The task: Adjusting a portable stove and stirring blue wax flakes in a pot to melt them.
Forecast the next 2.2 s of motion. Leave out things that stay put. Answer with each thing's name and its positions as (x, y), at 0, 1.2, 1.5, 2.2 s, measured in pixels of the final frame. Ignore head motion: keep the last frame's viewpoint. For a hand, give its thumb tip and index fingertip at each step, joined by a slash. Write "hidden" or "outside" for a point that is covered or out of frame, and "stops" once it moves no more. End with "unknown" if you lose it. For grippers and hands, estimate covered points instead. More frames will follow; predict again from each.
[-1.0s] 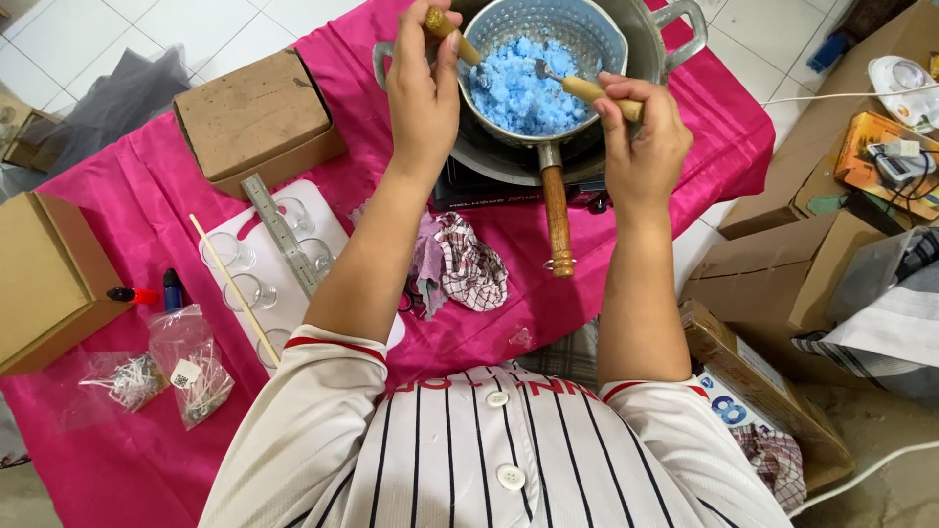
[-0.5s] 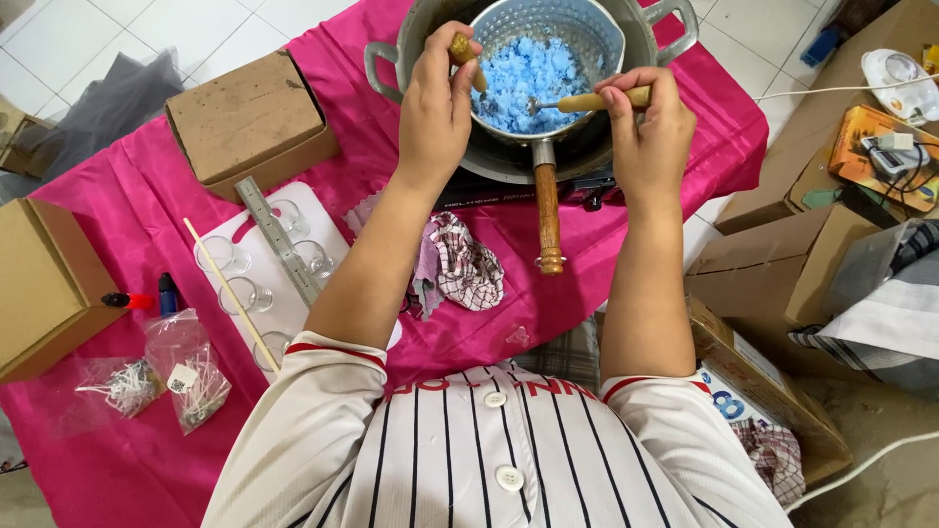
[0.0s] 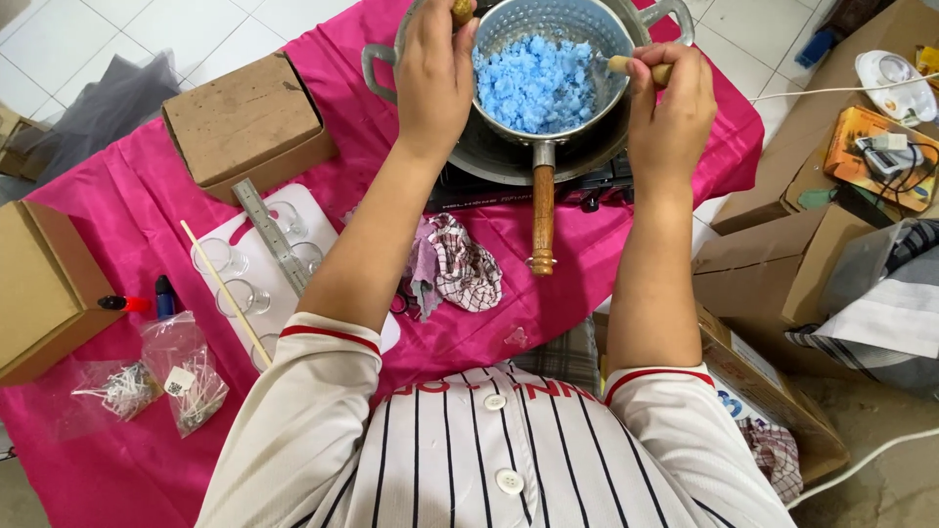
wooden-handled metal utensil: (464, 10) (474, 32) stops
wooden-handled metal utensil: (627, 66) (587, 62) (592, 49) (561, 58)
metal saucepan of blue wax flakes: (546, 69) (526, 71) stops
left hand: (470, 26)/outside (459, 11)/(454, 3) stops
right hand: (638, 58)/(646, 63) (613, 51)/(617, 50) (599, 43)/(608, 44) (574, 41)/(580, 45)

